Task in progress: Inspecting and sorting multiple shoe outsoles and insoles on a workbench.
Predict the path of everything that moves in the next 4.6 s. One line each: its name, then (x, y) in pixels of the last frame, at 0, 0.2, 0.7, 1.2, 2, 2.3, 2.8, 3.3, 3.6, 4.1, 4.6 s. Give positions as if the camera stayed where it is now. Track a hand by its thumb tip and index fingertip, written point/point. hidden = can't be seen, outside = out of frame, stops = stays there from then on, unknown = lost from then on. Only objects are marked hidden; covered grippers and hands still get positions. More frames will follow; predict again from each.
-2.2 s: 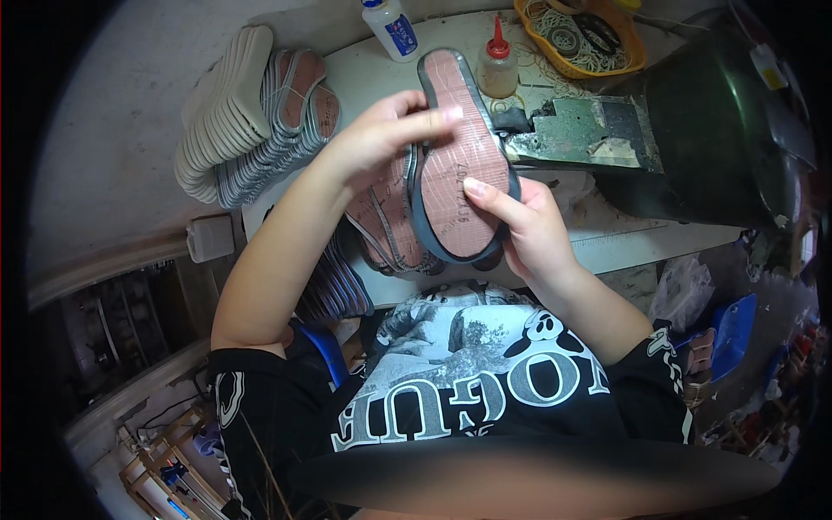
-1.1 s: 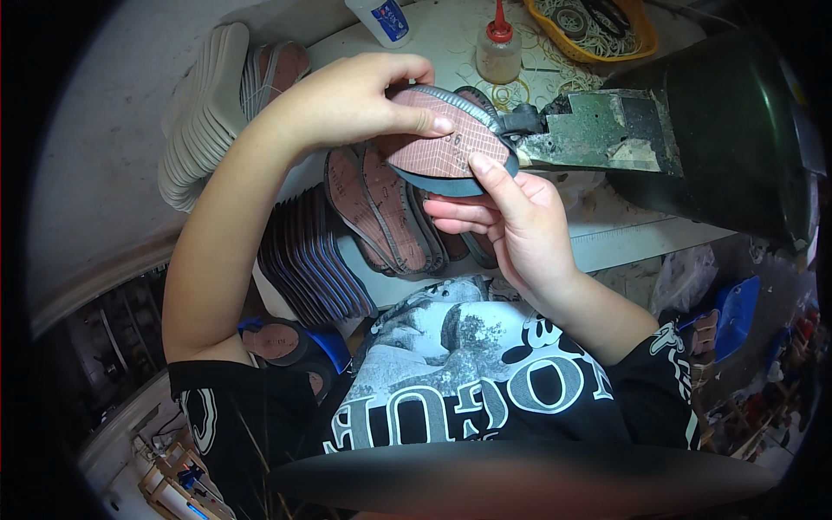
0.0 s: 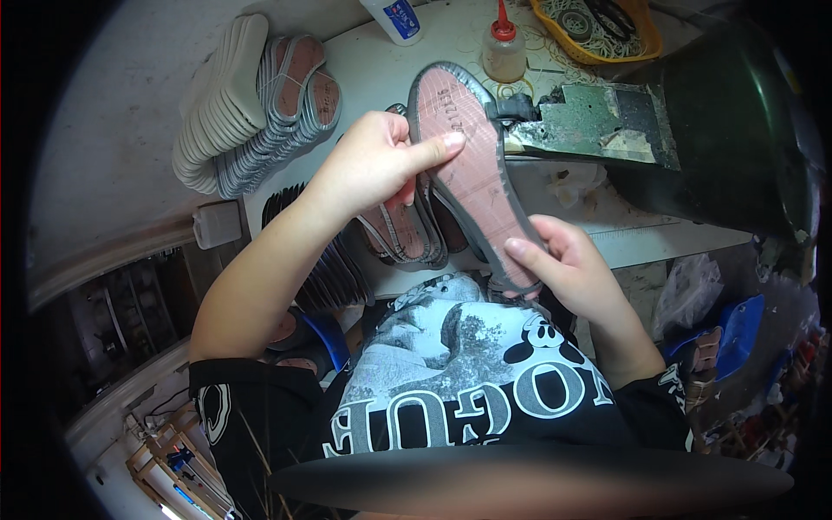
pink insole with dark grey edging: (476, 178) (466, 165) (364, 172) stops
pink insole with dark grey edging: hidden hidden (287, 252) (257, 259) (438, 242) (446, 200) (452, 209) (464, 193) (463, 179) (478, 159) (458, 116)
left hand: (463, 142)/(425, 171) (457, 104)/(419, 136) (283, 238)/(271, 247) (278, 257)/(219, 254) (430, 207)/(436, 158) (427, 144)/(416, 123) (412, 137)/(434, 118) (434, 135)/(426, 108) (432, 113)/(423, 96) (450, 83)/(455, 79) (454, 61)/(433, 21)
right hand: (510, 238)/(498, 238) (503, 204)/(488, 216) (428, 231)/(439, 192) (420, 280)/(413, 242) (467, 269)/(452, 247) (475, 184)/(467, 205) (508, 201)/(477, 216) (473, 162)/(471, 191) (479, 149)/(467, 167) (508, 241)/(490, 249) (479, 174)/(444, 187)

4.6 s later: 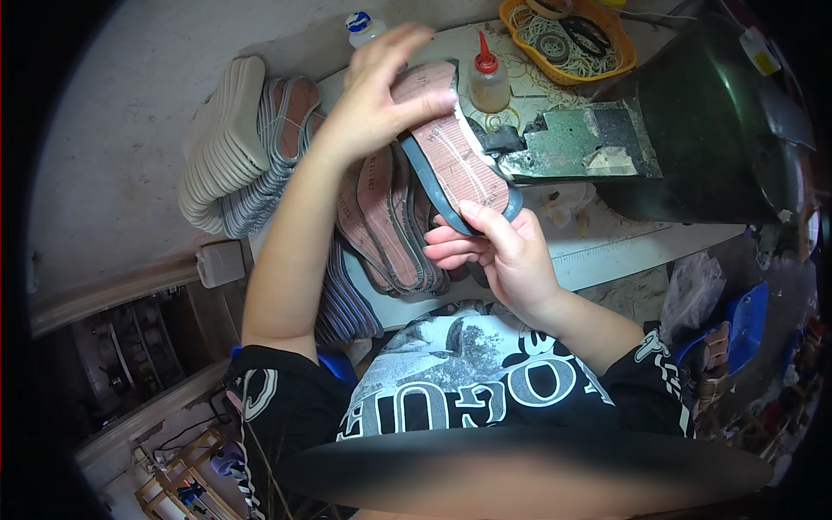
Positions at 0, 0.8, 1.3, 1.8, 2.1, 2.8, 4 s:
pink insole with dark grey edging: (450, 149) (413, 186) (402, 236) (480, 244) (464, 195) (446, 175) (418, 214)
left hand: (442, 97)/(420, 58) (457, 169)/(423, 163) (463, 161)/(441, 189) (470, 155)/(436, 213) (452, 112)/(427, 153) (455, 156)/(418, 117) (444, 165)/(405, 185)
right hand: (473, 203)/(442, 218) (480, 177)/(445, 190) (481, 160)/(459, 175) (496, 302)/(481, 288) (479, 247)/(464, 242) (453, 231)/(439, 236) (465, 160)/(445, 172)

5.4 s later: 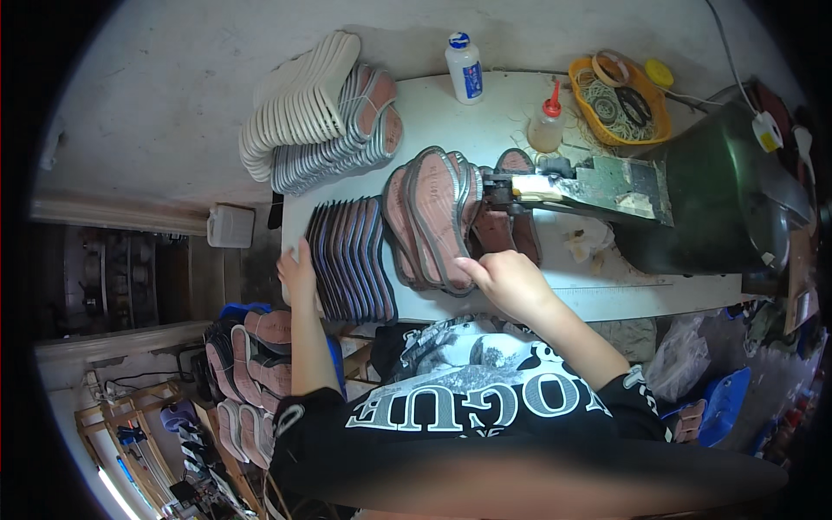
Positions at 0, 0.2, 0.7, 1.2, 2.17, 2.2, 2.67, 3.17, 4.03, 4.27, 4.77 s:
pink insole with dark grey edging: (438, 218) (463, 234) stops
pink insole with dark grey edging: (312, 257) (314, 259) (397, 216) (508, 232) (507, 231) (504, 227) (520, 219) (515, 190) (488, 193) (466, 208) (503, 253)
left hand: (301, 239)/(287, 244) (310, 256)/(301, 257) (391, 231)/(361, 188) (493, 225)/(495, 194) (488, 179)/(493, 165) (489, 176)/(492, 162) (508, 163)/(499, 159) (506, 121)/(497, 128) (502, 178)/(484, 165) (502, 183)/(475, 181) (521, 181)/(495, 210)
right hand: (470, 267)/(481, 268) (471, 264)/(463, 266) (524, 258)/(509, 254) (515, 288)/(514, 239) (548, 246)/(510, 244) (538, 262)/(508, 254) (541, 300)/(524, 306) (535, 244)/(497, 257) (533, 191)/(498, 198) (532, 186)/(503, 200) (534, 182)/(515, 196)

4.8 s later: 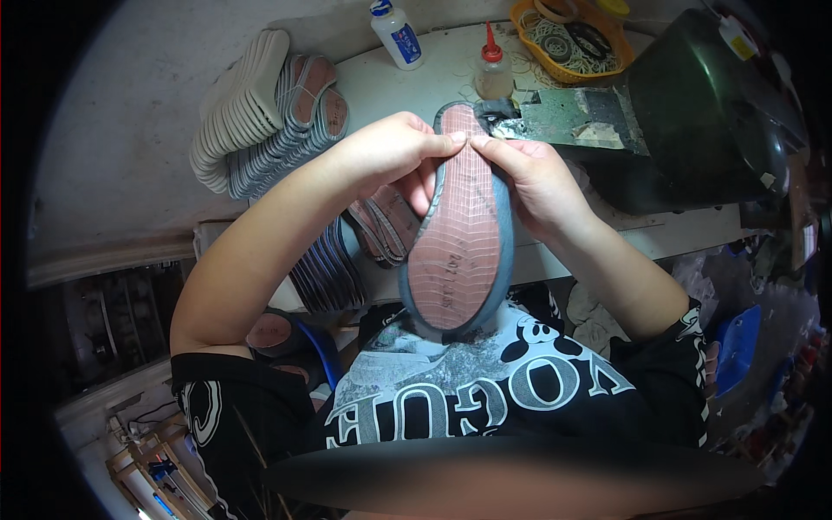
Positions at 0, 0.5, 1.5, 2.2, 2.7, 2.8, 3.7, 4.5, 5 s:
pink insole with dark grey edging: (462, 221) (473, 173) (453, 134) (424, 178) (467, 187) (473, 185) (413, 148) (407, 190) (405, 191)
pink insole with dark grey edging: hidden hidden hidden hidden hidden hidden hidden (300, 249) (277, 264)
left hand: (467, 138)/(446, 175) (460, 120)/(422, 157) (455, 124)/(459, 57) (451, 176)/(416, 191) (464, 166)/(426, 204) (461, 164)/(425, 202) (392, 143)/(401, 118) (295, 241)/(286, 240) (286, 257)/(268, 250)
right hand: (482, 137)/(465, 155) (477, 257)/(465, 245) (470, 179)/(441, 191) (476, 167)/(449, 180) (475, 184)/(461, 176) (486, 197)/(469, 193) (469, 175)/(464, 219) (441, 234)/(473, 233) (429, 295)/(438, 283)

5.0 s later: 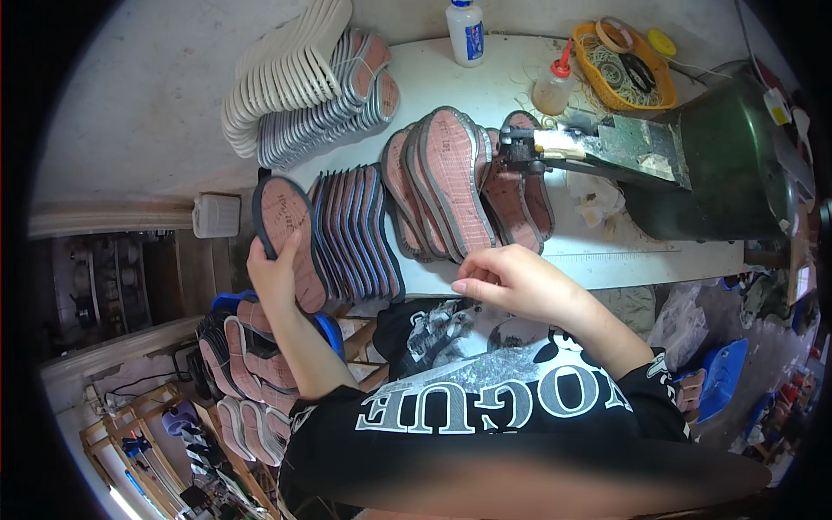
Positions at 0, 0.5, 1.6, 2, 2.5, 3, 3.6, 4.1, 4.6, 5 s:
pink insole with dark grey edging: (290, 242) (468, 228) (519, 172) (515, 139) (520, 149) (515, 150) (498, 152) (467, 180) (533, 217) (534, 174)
left hand: (301, 236)/(282, 227) (451, 183)/(465, 160) (497, 93)/(498, 96) (516, 74)/(488, 50) (525, 155)/(515, 118) (528, 144)/(518, 120) (522, 142)/(486, 125) (518, 141)/(484, 153) (541, 140)/(508, 181) (530, 115)/(481, 146)
right hand: (461, 293)/(468, 282) (495, 280)/(471, 238) (541, 252)/(520, 270) (538, 187)/(508, 205) (548, 162)/(505, 173) (548, 161)/(507, 163) (550, 154)/(513, 162) (540, 141)/(515, 155) (552, 186)/(532, 191) (539, 228)/(521, 224)

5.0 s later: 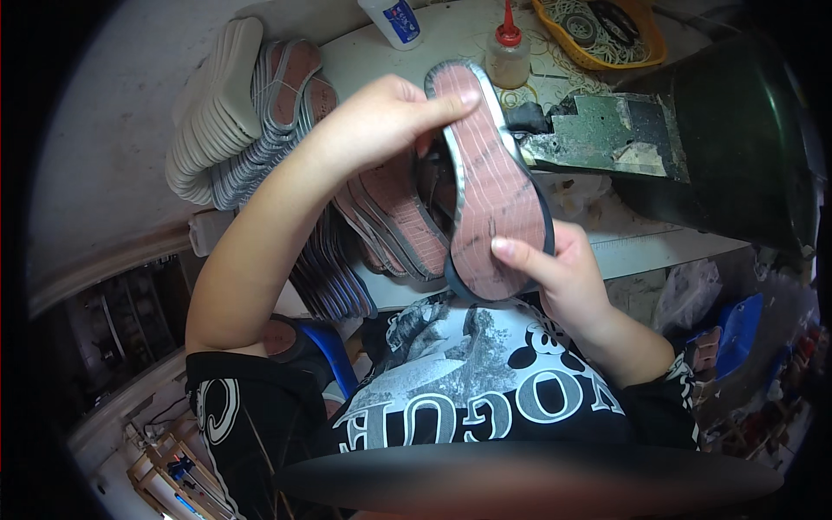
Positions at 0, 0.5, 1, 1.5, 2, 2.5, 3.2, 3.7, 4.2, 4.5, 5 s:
pink insole with dark grey edging: (489, 185) (459, 155) (469, 127) (460, 148) (457, 234) (502, 226) (372, 229) (322, 256) (322, 256) (322, 256) hidden
pink insole with dark grey edging: hidden hidden hidden hidden hidden hidden (305, 250) (283, 253) (473, 266) (497, 277) (388, 189)
left hand: (479, 106)/(430, 151) (480, 147)/(464, 129) (478, 156)/(497, 109) (461, 151)/(421, 117) (470, 155)/(432, 185) (473, 171)/(448, 200) (297, 225)/(285, 234) (305, 254)/(257, 258) (450, 219)/(458, 174) (495, 250)/(494, 180) (189, 192)/(209, 181)
right hand: (501, 248)/(484, 238) (485, 226)/(467, 214) (479, 198)/(455, 202) (508, 167)/(473, 175) (467, 206)/(461, 195) (508, 250)/(496, 230) (412, 268)/(414, 215) (436, 279)/(427, 253) (516, 295)/(483, 239) (533, 308)/(488, 231) (397, 151)/(370, 128)

